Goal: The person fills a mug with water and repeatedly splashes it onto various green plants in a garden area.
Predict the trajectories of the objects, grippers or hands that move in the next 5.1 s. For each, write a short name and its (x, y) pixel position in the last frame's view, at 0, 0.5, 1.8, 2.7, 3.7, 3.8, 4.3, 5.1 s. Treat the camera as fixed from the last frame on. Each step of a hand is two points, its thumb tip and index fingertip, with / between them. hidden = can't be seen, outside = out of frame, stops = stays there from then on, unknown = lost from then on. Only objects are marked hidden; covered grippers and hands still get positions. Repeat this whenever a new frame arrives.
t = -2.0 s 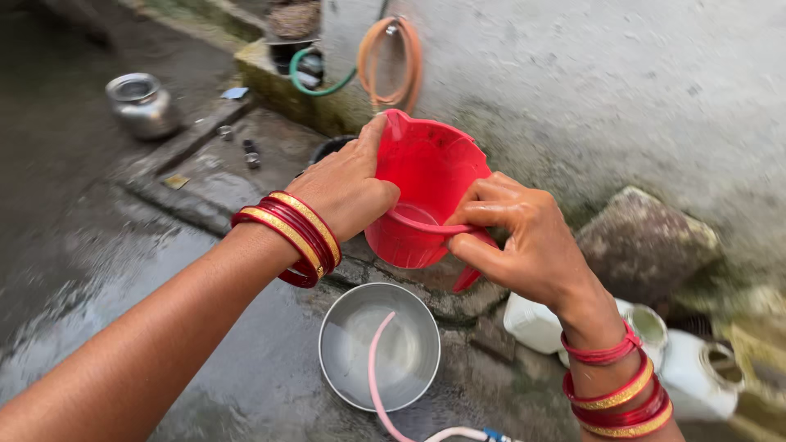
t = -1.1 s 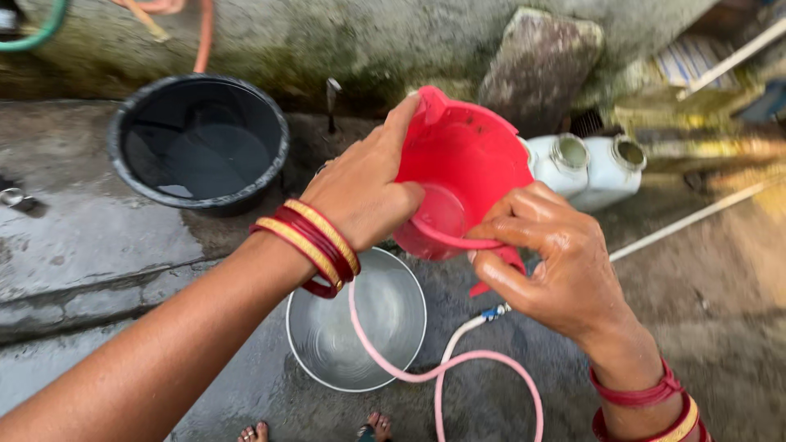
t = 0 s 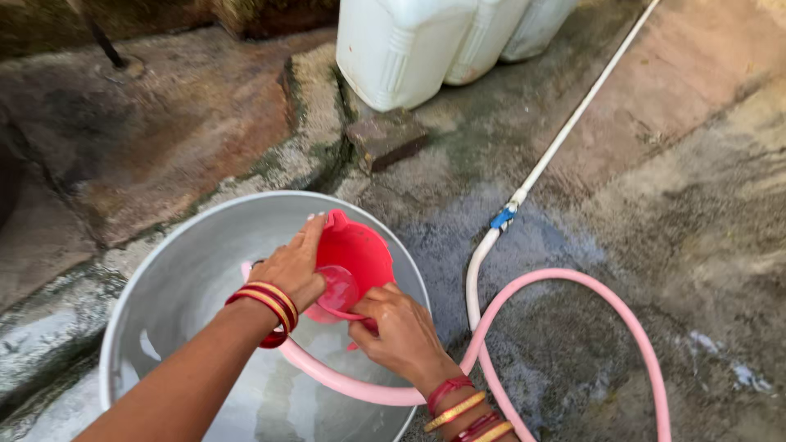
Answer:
red plastic mug: (349, 266) (349, 283) (348, 275) (388, 211) hidden hidden hidden hidden
left hand: (312, 277)/(319, 211) (315, 278)/(324, 228) (306, 293)/(305, 250) (314, 229)/(304, 148) unknown
right hand: (358, 327)/(353, 317) (350, 336)/(351, 330) (361, 333)/(367, 327) (434, 323)/(435, 305) unknown

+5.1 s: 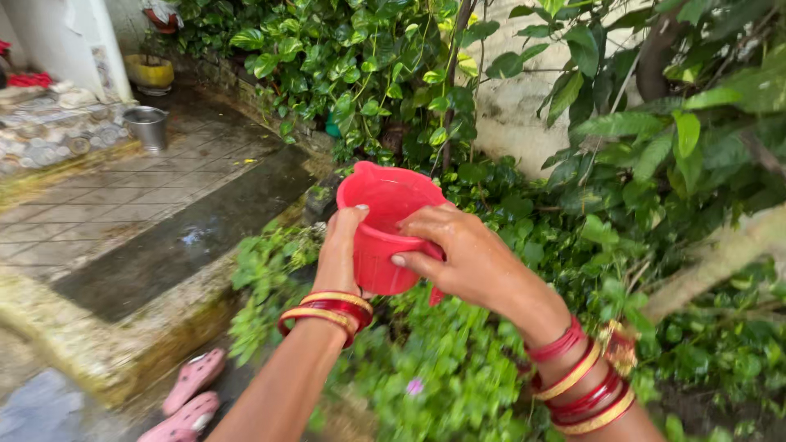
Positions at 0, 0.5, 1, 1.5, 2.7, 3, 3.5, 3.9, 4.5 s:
red plastic mug: (388, 227) (411, 216) (418, 224) (449, 197) (576, 181) (568, 180) (483, 217) (464, 221) (439, 234)
left hand: (355, 206)/(362, 205) (385, 194)/(388, 190) (409, 213)/(413, 190) (430, 184)/(438, 178) (552, 162)/(567, 159) (547, 161)/(564, 158) (463, 201)/(472, 194) (447, 204)/(458, 198) (419, 220)/(430, 210)
right hand: (396, 261)/(401, 231) (395, 185)/(400, 190) (446, 165)/(436, 175) (546, 177)/(542, 176) (673, 123)/(668, 119) (565, 167)/(576, 172) (592, 152)/(591, 169) (461, 191)/(464, 204) (559, 153)/(560, 179)

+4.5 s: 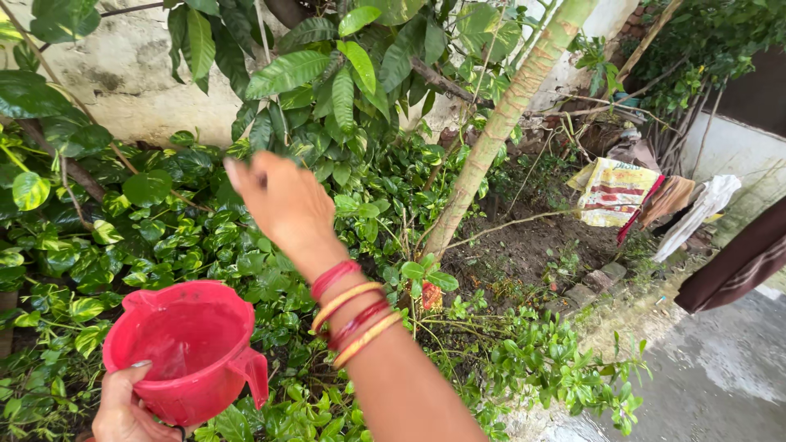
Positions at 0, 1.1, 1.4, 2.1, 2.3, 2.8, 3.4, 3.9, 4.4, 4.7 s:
red plastic mug: (184, 351) (235, 298) (244, 303) (241, 335) (236, 332) (205, 337) (194, 334) (206, 358) (207, 338) (213, 347)
left hand: (136, 367)/(143, 337) (191, 289)/(189, 274) (199, 291)/(200, 277) (198, 331)/(198, 314) (191, 330)/(191, 311) (164, 328)/(167, 309) (144, 334)/(162, 307) (161, 343)/(179, 319) (160, 336)/(179, 308) (170, 334)/(189, 307)
right hand: (237, 174)/(262, 196) (282, 156)/(303, 180) (242, 221)/(255, 225) (321, 162)/(345, 195) (302, 233)/(321, 237) (182, 321)/(213, 305) (272, 223)/(273, 223) (168, 337)/(198, 326) (294, 242)/(310, 242) (193, 311)/(208, 312)

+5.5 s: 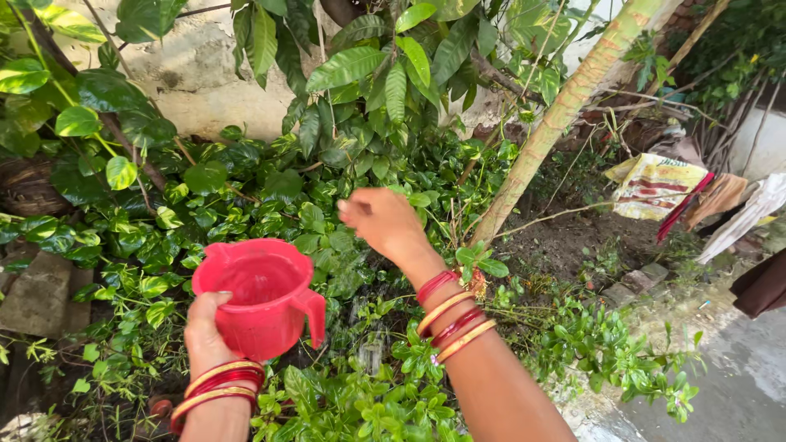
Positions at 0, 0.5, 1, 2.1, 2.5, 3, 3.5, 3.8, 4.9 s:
red plastic mug: (257, 297) (293, 303) (232, 302) (227, 292) (224, 268) (236, 289) (239, 284) (256, 294) (257, 289)
left hand: (218, 292)/(231, 272) (261, 292)/(268, 277) (197, 299)/(202, 279) (195, 292)/(201, 274) (181, 263)/(185, 256) (198, 284)/(211, 266) (193, 276)/(199, 269) (218, 286)/(222, 279) (223, 279)/(224, 272)
right hand: (338, 209)/(347, 220) (267, 293)/(287, 286) (346, 208)/(329, 210) (320, 178)/(299, 187) (260, 207)/(248, 203) (218, 189)/(251, 217) (270, 213)/(281, 223) (227, 291)/(247, 283) (240, 288)/(250, 282)

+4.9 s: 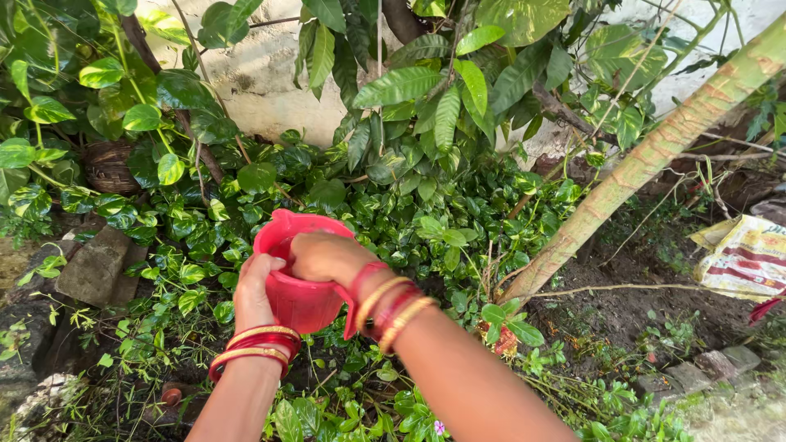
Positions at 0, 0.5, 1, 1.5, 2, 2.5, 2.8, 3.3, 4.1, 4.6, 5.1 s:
red plastic mug: (303, 275) (267, 264) (263, 277) (260, 273) (259, 279) (257, 271) (260, 279) (274, 284) (297, 264) (314, 229) (316, 228)
left hand: (273, 260)/(274, 252) (234, 249)/(252, 231) (228, 259)/(241, 246) (225, 258)/(237, 241) (225, 266)/(238, 246) (212, 267)/(223, 244) (224, 263)/(228, 257) (240, 272)/(250, 254) (269, 248)/(280, 242) (286, 200)/(312, 188) (288, 192)/(312, 186)
right hand: (288, 270)/(298, 265) (359, 157)/(376, 176) (251, 244)/(256, 252) (342, 119)/(351, 152) (313, 177)/(311, 192) (313, 234)/(315, 237) (263, 218)/(278, 221) (314, 141)/(322, 162) (263, 248)/(270, 251) (414, 58)/(396, 102) (320, 161)/(331, 170)

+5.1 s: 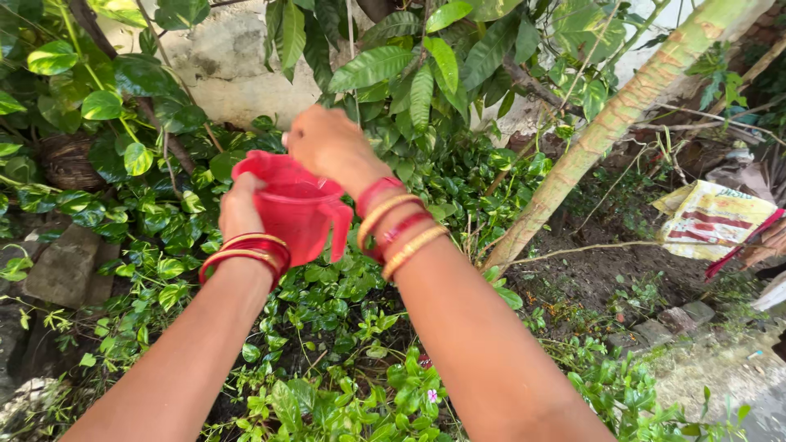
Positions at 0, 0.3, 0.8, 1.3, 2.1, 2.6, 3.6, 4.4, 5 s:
red plastic mug: (290, 211) (314, 214) (298, 213) (295, 227) (277, 221) (331, 224) (303, 250) (309, 228) (349, 249)
left hand: (256, 175)/(282, 168) (283, 178)/(291, 176) (267, 183)/(294, 174) (267, 192)/(283, 197) (249, 195)/(273, 180) (302, 194)/(317, 190) (283, 232)/(291, 230) (274, 210)/(285, 203) (317, 237)/(326, 229)
right hand: (288, 140)/(302, 149) (289, 183)/(291, 187) (367, 122)/(379, 142) (274, 203)/(284, 206) (321, 108)/(342, 120) (320, 174)/(321, 176) (321, 168)/(318, 180) (394, 178)/(383, 191) (340, 227)/(349, 232)

